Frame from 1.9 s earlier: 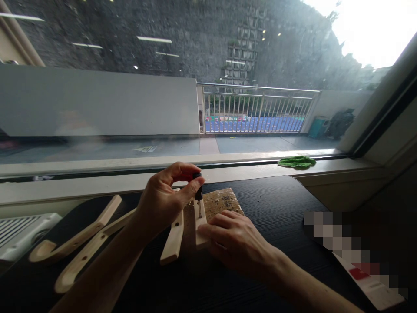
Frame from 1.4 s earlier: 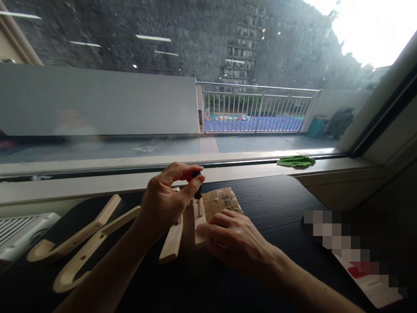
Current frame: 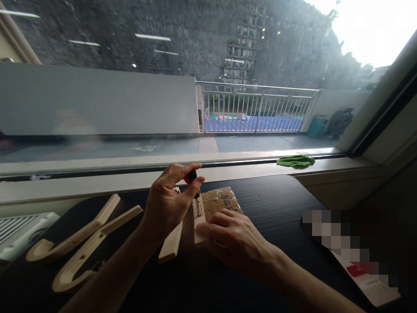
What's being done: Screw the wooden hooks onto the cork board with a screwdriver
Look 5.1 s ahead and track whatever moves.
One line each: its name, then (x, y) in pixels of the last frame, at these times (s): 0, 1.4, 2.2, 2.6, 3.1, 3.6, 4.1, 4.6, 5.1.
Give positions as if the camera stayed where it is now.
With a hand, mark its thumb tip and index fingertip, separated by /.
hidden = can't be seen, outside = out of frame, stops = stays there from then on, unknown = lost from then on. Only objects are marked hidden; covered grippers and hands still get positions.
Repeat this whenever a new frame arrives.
left hand: (203, 181)/(202, 165) (203, 183)/(199, 169) (202, 184)/(202, 171) (201, 181)/(202, 166) (202, 181)/(197, 165) (202, 184)/(198, 171) (201, 184)/(202, 169) (201, 190)/(208, 182) (194, 195)/(202, 196)
right hand: (210, 241)/(203, 236) (210, 240)/(203, 236) (209, 242)/(202, 236) (210, 240)/(202, 236) (210, 241)/(203, 236) (209, 240)/(203, 236) (210, 240)/(202, 236) (223, 179)/(209, 169) (192, 180)/(184, 174)

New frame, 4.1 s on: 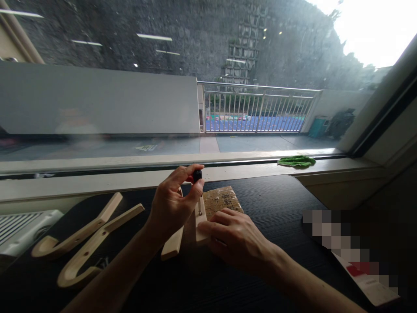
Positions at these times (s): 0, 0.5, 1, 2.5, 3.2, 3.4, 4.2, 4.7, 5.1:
small black-handled screwdriver: (199, 188) (199, 186) (193, 187) (193, 193) (214, 212) (213, 213) (217, 209) (202, 201) (196, 201)
left hand: (203, 183)/(204, 168) (203, 189)/(209, 181) (196, 193)/(203, 195) (194, 243)/(206, 218) (193, 240)/(203, 198) (195, 225)/(207, 205) (194, 215)/(209, 204) (192, 219)/(203, 213) (191, 217)/(201, 214)
right hand: (211, 238)/(203, 234) (225, 178)/(211, 168) (194, 179)/(186, 173) (197, 196)/(191, 188) (216, 211)/(218, 217) (213, 212)/(221, 219) (217, 210)/(217, 211) (206, 202)/(201, 208) (199, 203)/(198, 209)

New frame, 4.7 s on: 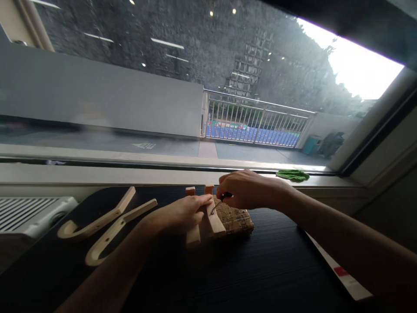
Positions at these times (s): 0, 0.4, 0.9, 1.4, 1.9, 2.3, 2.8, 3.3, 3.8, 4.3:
small black-handled screwdriver: (223, 198) (219, 198) (213, 188) (220, 188) (218, 188) stops
left hand: (212, 213)/(218, 210) (211, 211)/(217, 211) (211, 206)/(213, 214) (212, 210)/(221, 207) (211, 220)/(219, 213) (213, 205)/(212, 213) stops
right hand: (227, 199)/(221, 204) (222, 199)/(219, 205) (216, 181)/(205, 174) (224, 180)/(212, 172) (223, 181)/(211, 174) (220, 183)/(213, 176) (219, 184)/(215, 179) (220, 183)/(210, 178) stops

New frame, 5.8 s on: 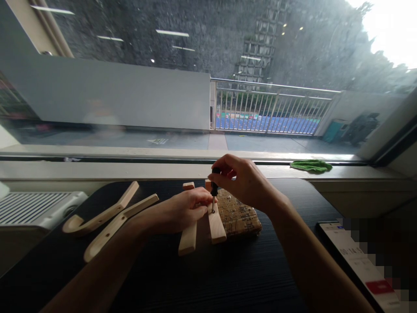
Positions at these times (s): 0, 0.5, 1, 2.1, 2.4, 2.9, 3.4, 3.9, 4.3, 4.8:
right hand: (212, 178)/(214, 173) (221, 177)/(203, 170) (221, 177)/(208, 170) (218, 178)/(203, 171) (214, 181)/(207, 175) (214, 179)/(206, 174) (216, 180)/(205, 173) (212, 182)/(212, 177) (215, 179)/(208, 176) (221, 176)/(210, 172)

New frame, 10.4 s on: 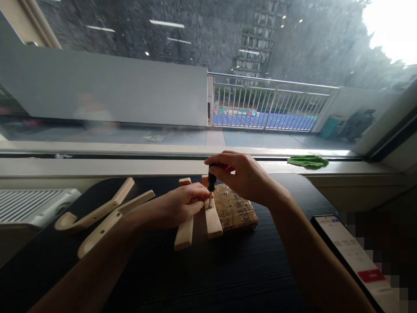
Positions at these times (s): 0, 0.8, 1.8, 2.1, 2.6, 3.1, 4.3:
right hand: (215, 169)/(205, 166) (217, 168)/(205, 163) (216, 172)/(204, 167) (215, 173)/(203, 172) (216, 172)/(203, 169) (210, 174)/(203, 171) (208, 174)/(202, 170)

